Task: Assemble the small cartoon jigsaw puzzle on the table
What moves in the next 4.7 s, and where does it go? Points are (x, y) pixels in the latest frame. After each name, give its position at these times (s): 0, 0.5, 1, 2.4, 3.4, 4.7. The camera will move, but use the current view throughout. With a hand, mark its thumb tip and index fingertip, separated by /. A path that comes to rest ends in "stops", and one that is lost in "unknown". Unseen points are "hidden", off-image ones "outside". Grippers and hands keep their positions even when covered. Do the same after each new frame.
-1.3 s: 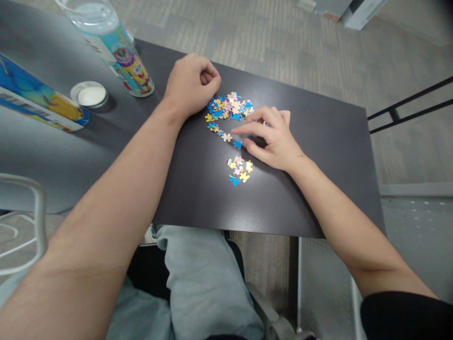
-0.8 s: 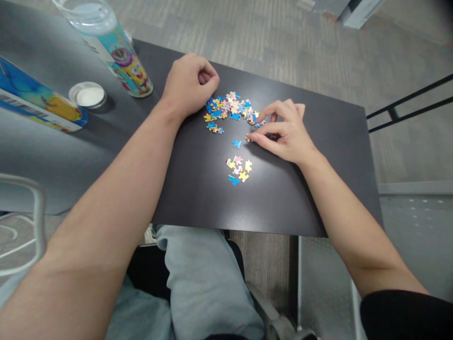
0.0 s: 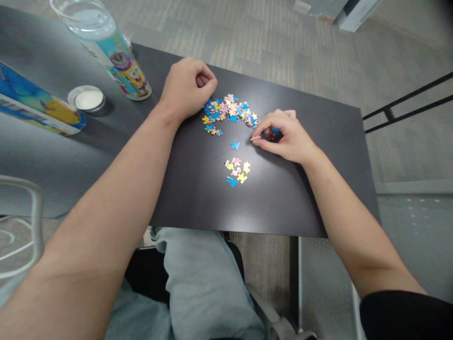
blue puzzle piece: (235, 145) (235, 145) (235, 158) (236, 167) stops
orange and blue puzzle piece: hidden hidden hidden (240, 143) (231, 144) (240, 146)
left hand: (221, 85)/(218, 86) (232, 81)/(217, 80) (247, 154)/(250, 105) (224, 137)/(213, 132) (217, 130)/(204, 116) (228, 130)/(220, 115)
right hand: (251, 142)/(253, 139) (251, 138)/(253, 127) (249, 125)/(247, 115) (237, 141)/(241, 122) (239, 150)/(233, 146) (244, 140)/(239, 138)

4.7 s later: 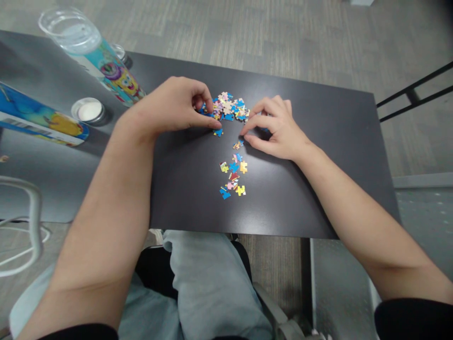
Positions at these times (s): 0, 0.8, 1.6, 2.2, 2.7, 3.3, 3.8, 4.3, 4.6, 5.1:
orange and blue puzzle piece: (239, 144) (266, 128) hidden hidden hidden hidden hidden hidden hidden hidden
yellow and white puzzle piece: hidden hidden (251, 124) (244, 136) (244, 136) (244, 136) (244, 136) (247, 137) (250, 138) hidden
solid blue puzzle piece: hidden hidden hidden (249, 123) (249, 123) (249, 123) (227, 149) (228, 155) stops
left hand: (223, 129)/(216, 115) (233, 136)/(222, 114) (247, 129)/(248, 126) (237, 120)/(244, 123) (236, 126)/(250, 126) (239, 116)/(231, 118) (233, 144)/(230, 113) (242, 133)/(241, 112) (246, 130)/(244, 113) (242, 125)/(247, 118)
right hand: (242, 139)/(237, 137) (259, 128)/(256, 104) (251, 125)/(251, 119) (257, 116)/(254, 115) (263, 118)/(257, 116) (257, 117)/(257, 102) (255, 120)/(255, 105) (256, 119)/(255, 103) (249, 128)/(249, 113) (255, 125)/(254, 123)

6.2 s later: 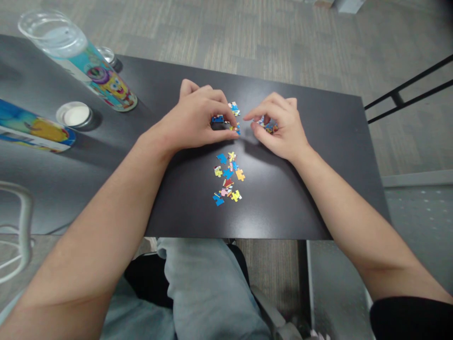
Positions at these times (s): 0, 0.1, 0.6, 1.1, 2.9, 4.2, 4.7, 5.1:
cream patterned puzzle piece: hidden hidden hidden hidden hidden hidden (230, 136) (240, 135)
left hand: (239, 136)/(233, 131) (239, 142)/(234, 135) (236, 125)/(237, 122) (238, 124)/(234, 111) (222, 119)/(218, 115) (231, 146)/(224, 115) (231, 125)/(230, 116) (222, 126)/(216, 118)
right hand: (248, 124)/(237, 122) (249, 121)/(238, 121) (240, 144)/(233, 144) (245, 127)/(237, 128) (233, 140)/(232, 134) (237, 130)/(236, 118) (231, 141)/(227, 128) (234, 137)/(234, 136)

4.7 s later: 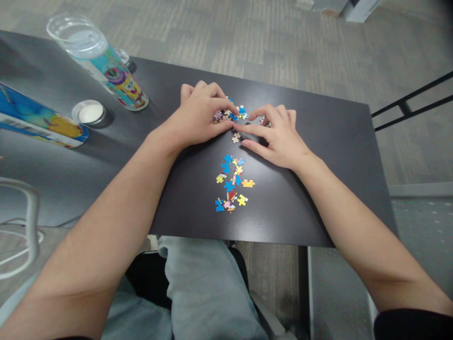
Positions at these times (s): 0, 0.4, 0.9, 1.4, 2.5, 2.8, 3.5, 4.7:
cream patterned puzzle piece: (236, 138) (246, 138) (243, 140) (252, 129) hidden hidden hidden hidden
yellow patterned puzzle piece: hidden (227, 119) (229, 140) (226, 142) (226, 156) stops
blue and white puzzle piece: hidden hidden hidden hidden (238, 142) (239, 145) (236, 157) hidden
left hand: (238, 127)/(237, 119) (230, 128)/(223, 120) (236, 143)/(228, 134) (230, 140)/(227, 120) (234, 142)/(231, 136) (232, 121)/(235, 116) (239, 124)/(234, 117) (234, 144)/(232, 130)
right hand: (238, 143)/(233, 131) (240, 139)/(240, 138) (241, 138)/(245, 139) (253, 125)/(253, 118) (246, 128)/(249, 119) (240, 143)/(238, 141) (244, 131)/(245, 120) (240, 138)/(238, 133)

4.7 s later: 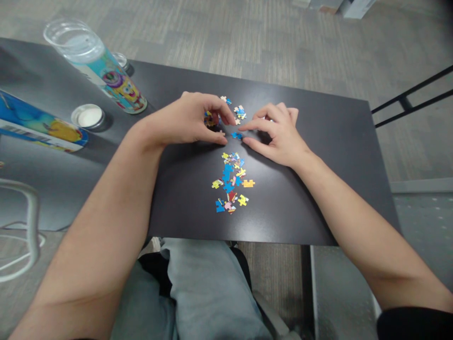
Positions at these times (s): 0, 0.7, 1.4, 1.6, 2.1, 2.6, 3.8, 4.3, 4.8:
left hand: (234, 144)/(231, 130) (224, 145)/(218, 135) (226, 140)/(220, 133) (232, 128)/(227, 124) (235, 130)/(225, 120) (235, 123)/(237, 120) (238, 122)/(235, 122) (229, 133)/(220, 126) (236, 123)/(236, 118)
right hand: (239, 139)/(238, 133) (237, 157)/(236, 152) (237, 146)/(237, 133) (238, 139)/(239, 129) (244, 134)/(243, 135) (247, 131)/(242, 121) (249, 128)/(245, 124) (251, 127)/(247, 119) (251, 127)/(247, 118)

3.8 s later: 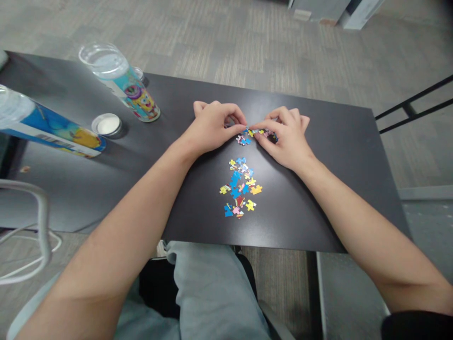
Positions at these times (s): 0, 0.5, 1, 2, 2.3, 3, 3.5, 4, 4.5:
left hand: (245, 128)/(242, 128) (237, 139)/(228, 132) (243, 129)/(243, 125) (240, 136)/(236, 128) (240, 150)/(242, 142) (239, 149)/(237, 115) (232, 125)/(224, 105) (225, 129)/(217, 124) (244, 128)/(236, 123)
right hand: (255, 134)/(251, 130) (258, 133)/(253, 126) (257, 134)/(253, 124) (245, 154)/(235, 146) (258, 136)/(248, 130) (281, 119)/(271, 115) (270, 124)/(264, 123) stops

